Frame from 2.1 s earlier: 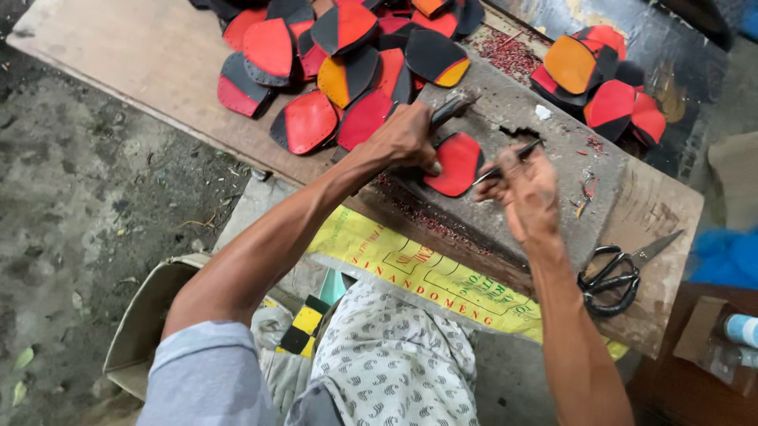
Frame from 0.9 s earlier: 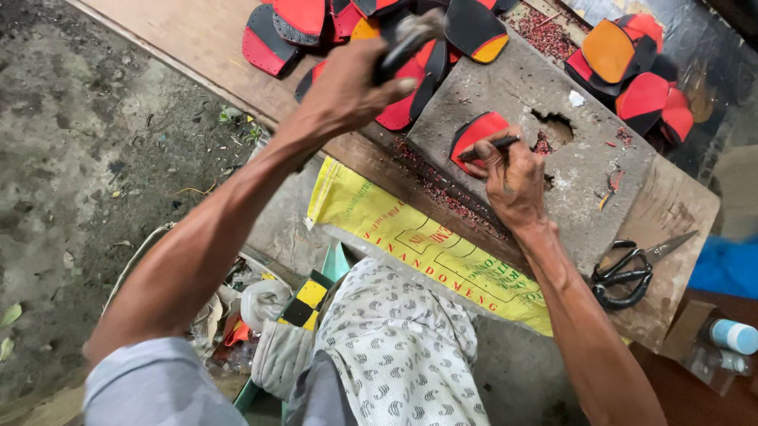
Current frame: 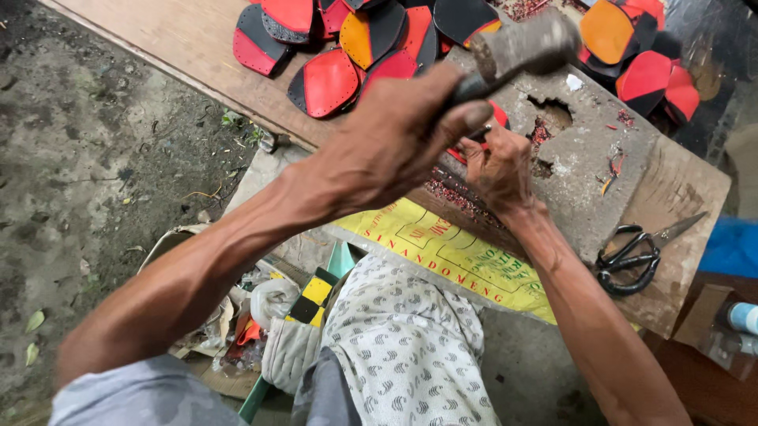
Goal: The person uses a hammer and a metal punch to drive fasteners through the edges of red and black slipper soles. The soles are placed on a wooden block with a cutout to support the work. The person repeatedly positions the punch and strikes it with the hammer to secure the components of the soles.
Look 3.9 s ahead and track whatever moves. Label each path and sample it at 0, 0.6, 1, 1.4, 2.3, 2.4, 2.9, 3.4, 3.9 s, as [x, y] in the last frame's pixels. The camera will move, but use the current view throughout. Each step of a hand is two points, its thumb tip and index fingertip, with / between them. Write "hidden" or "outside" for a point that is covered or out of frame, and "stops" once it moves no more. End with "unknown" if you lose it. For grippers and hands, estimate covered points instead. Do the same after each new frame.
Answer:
claw hammer: [486, 78] [495, 99] [467, 95] [490, 86] [465, 106] [468, 104] [550, 65] [437, 116] [433, 120]
metal punch: [480, 143] [483, 137] [486, 133] [482, 137] [494, 137] [495, 137] [497, 132] [500, 128] [496, 136]
left hand: [467, 117]/[449, 107] [469, 139]/[465, 119] [465, 118]/[432, 118] [498, 108]/[470, 99] [458, 130]/[432, 120] [464, 131]/[435, 120] [517, 120]/[506, 110] [431, 133]/[407, 124] [413, 128]/[406, 121]
right hand: [462, 137]/[470, 134] [470, 138]/[469, 132] [473, 131]/[477, 135] [465, 137]/[471, 142] [481, 135]/[489, 139] [479, 136]/[485, 140] [478, 151]/[480, 153] [492, 118]/[492, 131] [486, 128]/[480, 136]

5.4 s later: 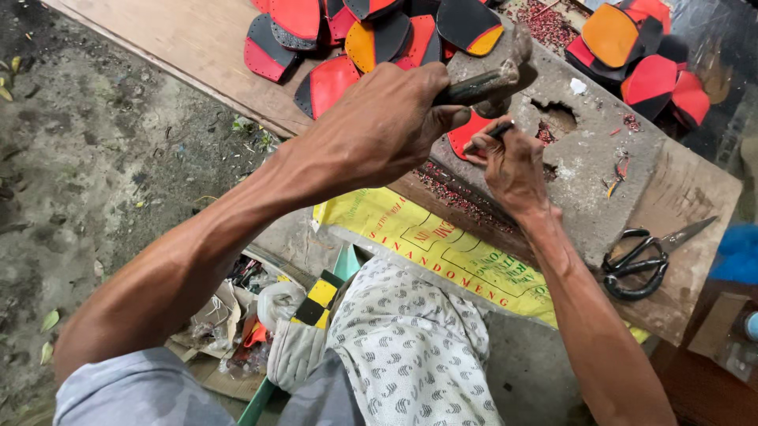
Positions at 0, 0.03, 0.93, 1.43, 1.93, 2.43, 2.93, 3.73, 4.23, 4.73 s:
claw hammer: [468, 90] [469, 89] [441, 88] [432, 106] [470, 37] [465, 110] [464, 81] [464, 90] [465, 96] [547, 7]
left hand: [465, 112]/[437, 105] [468, 110]/[440, 104] [435, 114]/[411, 109] [422, 118]/[405, 114] [471, 61]/[461, 54] [452, 130]/[436, 109] [462, 104]/[441, 95] [488, 142]/[479, 119] [458, 123]/[431, 109] [524, 64]/[526, 44]
right hand: [479, 130]/[480, 138] [478, 131]/[480, 138] [481, 119]/[485, 130] [482, 124]/[481, 132] [463, 126]/[469, 135] [479, 125]/[474, 133] [478, 129]/[480, 133] [479, 137]/[473, 129] [486, 132]/[487, 135] [484, 138]/[485, 147]

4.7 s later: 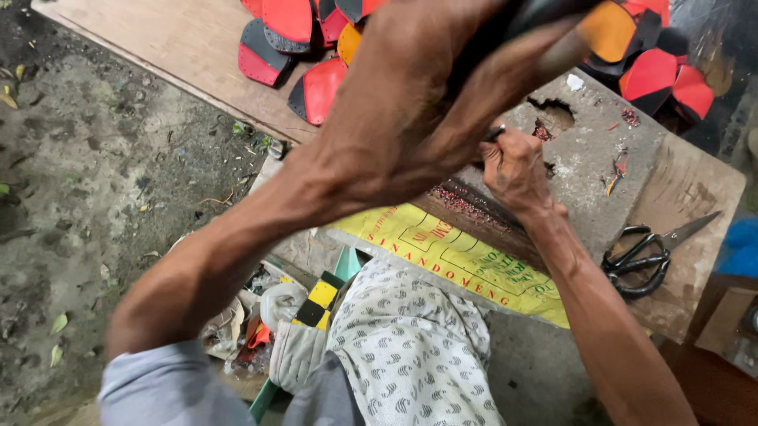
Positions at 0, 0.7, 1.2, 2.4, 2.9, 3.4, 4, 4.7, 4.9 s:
claw hammer: [539, 12] [438, 124] [435, 90] [466, 115] [448, 142] [443, 64] [451, 53] [490, 125] [488, 101]
metal punch: [493, 134] [500, 125] [496, 134] hidden [514, 135] [501, 147] stops
left hand: [516, 70]/[519, 49] [424, 141]/[406, 133] [428, 114]/[416, 114] [464, 134]/[446, 121] [422, 155]/[413, 147] [436, 89]/[412, 99] [446, 79]/[412, 84] [472, 145]/[452, 129] [477, 126]/[448, 115]
right hand: [486, 139]/[488, 148] [488, 118]/[495, 131] [492, 126]/[487, 134] [476, 139]/[480, 138] [507, 134]/[503, 138] [495, 141]/[489, 147] [489, 139]/[485, 145] [486, 141]/[482, 145] [493, 136]/[493, 145]

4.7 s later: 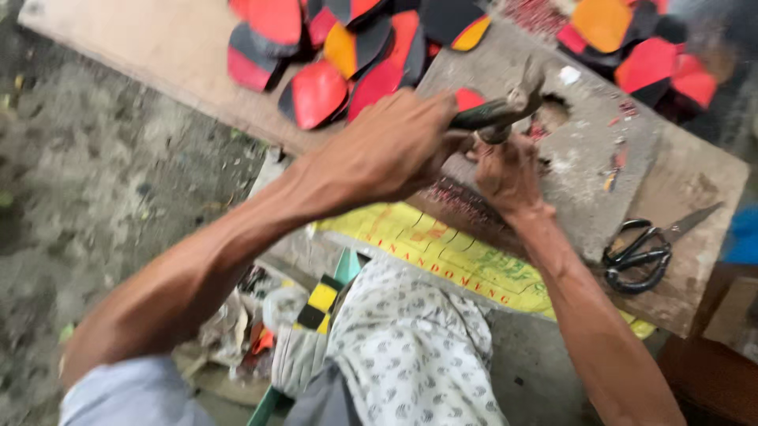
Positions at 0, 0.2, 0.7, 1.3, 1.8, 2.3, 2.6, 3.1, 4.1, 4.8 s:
claw hammer: [476, 116] [472, 92] [537, 36] [487, 101] [486, 86] [489, 124] [419, 128] [417, 79] [433, 49] [468, 67]
metal punch: [492, 135] [493, 135] [488, 134] [491, 139] [494, 142] [525, 133] [542, 128] [519, 127] [466, 120] hidden
red and black sole piece: [469, 110] [469, 128] [481, 128] [474, 123] [472, 128] [466, 112] [469, 135] [465, 121] [460, 118] [475, 123]
left hand: [458, 138]/[438, 121] [462, 118]/[433, 107] [507, 100]/[488, 94] [467, 130]/[442, 114] [486, 109]/[449, 103] [466, 146]/[461, 128] [416, 149]/[401, 149] [422, 109]/[406, 95] [447, 73]/[416, 71] [460, 90]/[432, 84]
right hand: [477, 133]/[473, 137] [484, 127]/[484, 136] [479, 133]/[481, 142] [490, 131]/[488, 133] [484, 136]/[483, 145] [491, 147]/[494, 143] [529, 116]/[526, 124] [510, 118]/[506, 123] [455, 118]/[459, 126] [458, 123]/[457, 124]

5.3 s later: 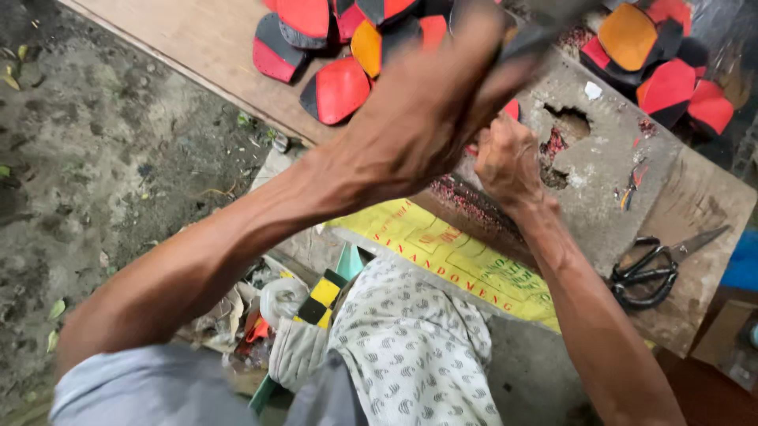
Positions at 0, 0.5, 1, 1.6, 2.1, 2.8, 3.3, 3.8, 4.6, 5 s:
claw hammer: [527, 41] [459, 97] [466, 98] [514, 69] [555, 39] [495, 112] [439, 120] [425, 107] [506, 51] [475, 82]
metal punch: hidden [498, 123] [499, 126] [497, 128] hidden hidden [508, 119] [499, 123] [482, 126] [486, 129]
red and black sole piece: [497, 122] [482, 129] [482, 131] [486, 130] [480, 142] [480, 126] [485, 114] [474, 121] [478, 128] [496, 119]
left hand: [472, 115]/[457, 110] [457, 118]/[421, 121] [465, 121]/[429, 119] [508, 93]/[468, 88] [530, 88]/[495, 75] [487, 134]/[472, 112] [427, 135]/[407, 130] [417, 116]/[398, 119] [482, 97]/[451, 91] [511, 104]/[481, 86]
right hand: [475, 125]/[478, 126] [487, 120]/[486, 117] [481, 121]/[481, 130] [490, 122]/[485, 131] [485, 127]/[484, 134] [487, 132]/[486, 133] [503, 109]/[502, 117] [485, 118]/[485, 125] [470, 128]/[474, 137] [465, 136]/[476, 142]

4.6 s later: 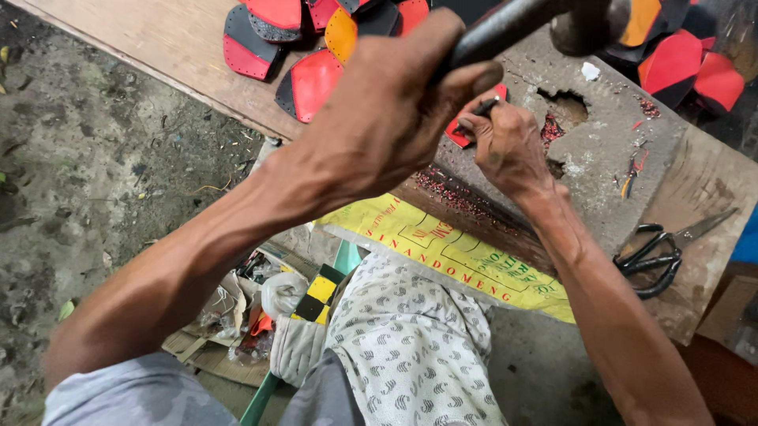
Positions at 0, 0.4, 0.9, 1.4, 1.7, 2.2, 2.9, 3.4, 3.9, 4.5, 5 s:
claw hammer: [497, 32] [466, 68] [439, 99] [450, 63] [492, 55] [489, 96] [429, 120] [425, 110] [424, 109] [499, 75] outside
metal punch: [480, 112] [484, 115] [489, 119] [494, 115] [488, 119] [490, 120] [491, 122] [500, 120] [493, 119] [485, 127] [491, 121]
red and black sole piece: [475, 115] [495, 104] [469, 124] [469, 118] [474, 115] [467, 113] [479, 115] [479, 111] [484, 108] [482, 114] [487, 109]
left hand: [472, 87]/[438, 80] [502, 96]/[468, 75] [431, 121]/[400, 117] [442, 87]/[413, 89] [479, 90]/[444, 82] [483, 109]/[459, 87] [421, 129]/[402, 123] [411, 127]/[398, 124] [416, 129]/[398, 125] [490, 104]/[465, 90] outside/[490, 12]
right hand: [466, 115]/[472, 125] [461, 124]/[474, 130] [491, 110]/[483, 118] [487, 114]/[481, 121] [475, 119]/[477, 128] [472, 129]/[472, 126] [482, 118]/[496, 137] [493, 114]/[489, 131] [484, 122]/[487, 136] [483, 129]/[481, 134] [489, 128]/[486, 130]

